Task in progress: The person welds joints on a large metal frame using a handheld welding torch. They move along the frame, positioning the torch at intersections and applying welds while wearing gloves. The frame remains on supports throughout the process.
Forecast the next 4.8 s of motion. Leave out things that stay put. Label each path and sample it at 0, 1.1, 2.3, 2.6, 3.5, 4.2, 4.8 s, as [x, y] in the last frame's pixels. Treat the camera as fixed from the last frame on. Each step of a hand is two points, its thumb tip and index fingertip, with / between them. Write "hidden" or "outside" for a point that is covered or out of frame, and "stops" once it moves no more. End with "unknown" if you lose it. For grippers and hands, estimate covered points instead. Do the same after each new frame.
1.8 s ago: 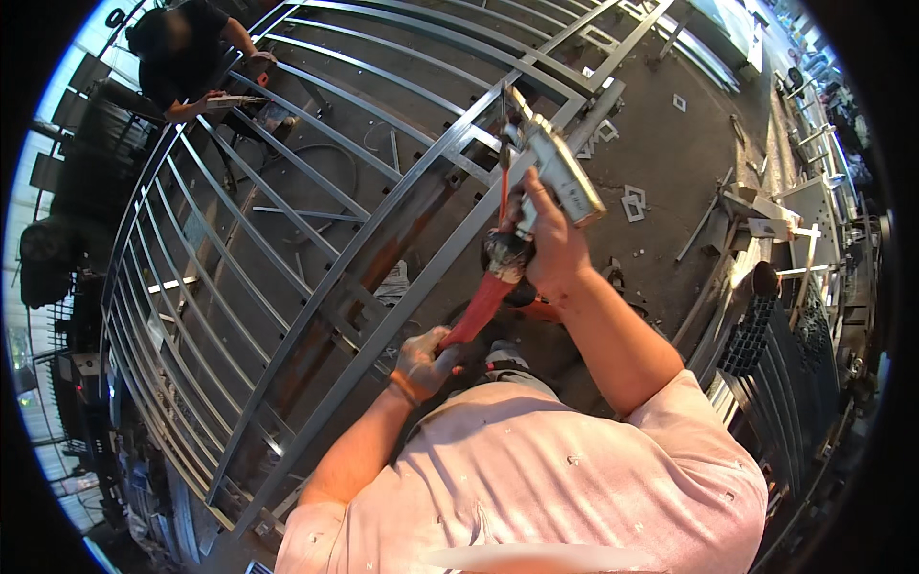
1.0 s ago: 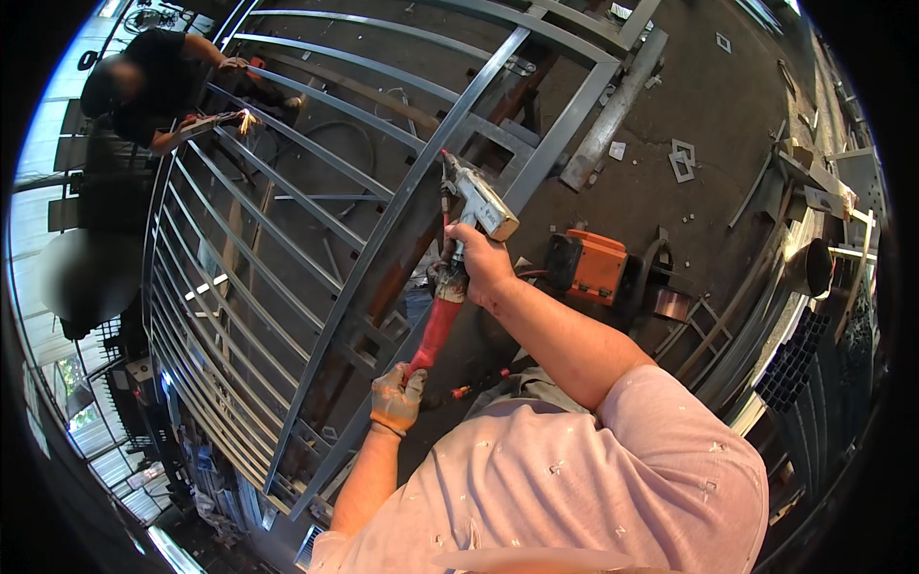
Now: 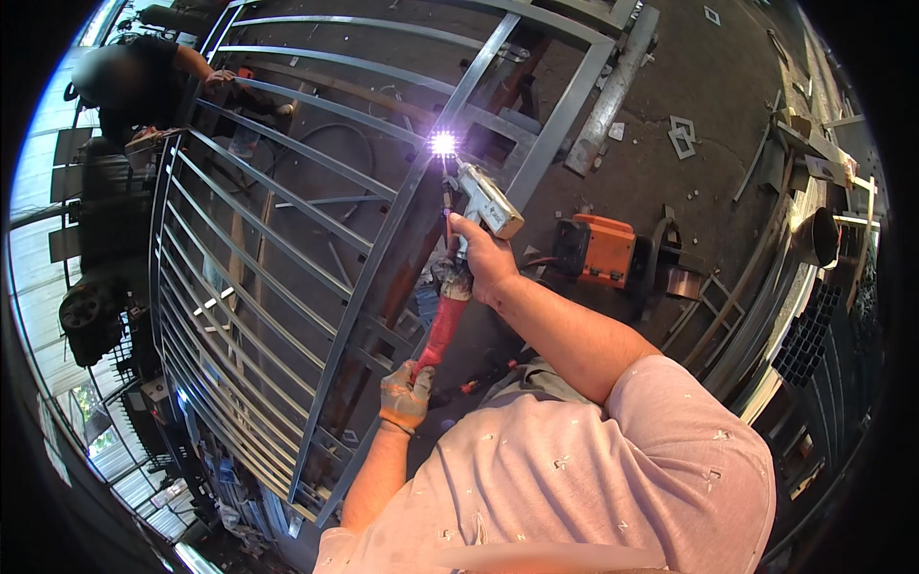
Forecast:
silver handheld welding torch with red-wrapped cable: [481, 204] [477, 211] [503, 157] [501, 158] [504, 162] [504, 171] [607, 209]
left hand: [427, 369]/[424, 373] [431, 374]/[425, 378] [445, 336]/[438, 339] [442, 334]/[438, 337] [447, 337]/[438, 343] [447, 341]/[435, 344] [490, 382]/[491, 365]
right hand: [454, 214]/[456, 225] [451, 221]/[452, 229] [476, 170]/[478, 180] [473, 170]/[476, 181] [473, 176]/[474, 184] [471, 182]/[471, 189] [594, 213]/[577, 226]

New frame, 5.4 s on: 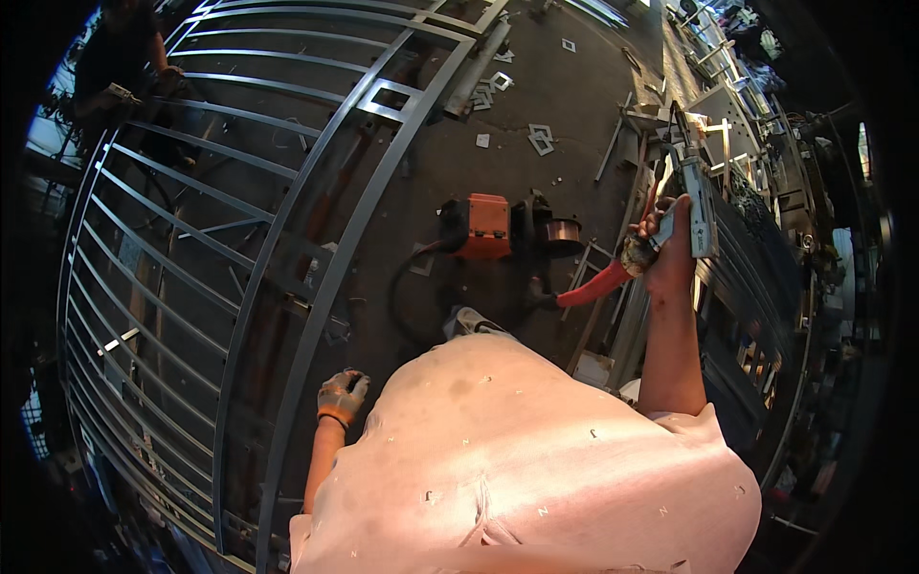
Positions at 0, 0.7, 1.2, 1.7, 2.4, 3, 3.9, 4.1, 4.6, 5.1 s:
silver handheld welding torch with red-wrapped cable: [692, 201] [619, 214] [617, 199] [645, 216] [625, 200] [671, 86] [430, 22] [413, 55] [401, 78] [404, 80]
left hand: [366, 380]/[361, 376] [400, 341]/[382, 338] [399, 275]/[369, 269] [378, 235]/[346, 221] [380, 232]/[353, 219] [382, 239]/[357, 225] [353, 237]/[349, 243] [371, 200]/[367, 206] stops
right hand: [680, 198]/[659, 204] [607, 230]/[606, 223] [609, 216]/[608, 209] [630, 231]/[630, 221] [610, 214]/[613, 211] [663, 113]/[662, 116] [457, 14]/[439, 22] [443, 42]/[428, 54] [428, 62]/[417, 79] [431, 64]/[416, 81]

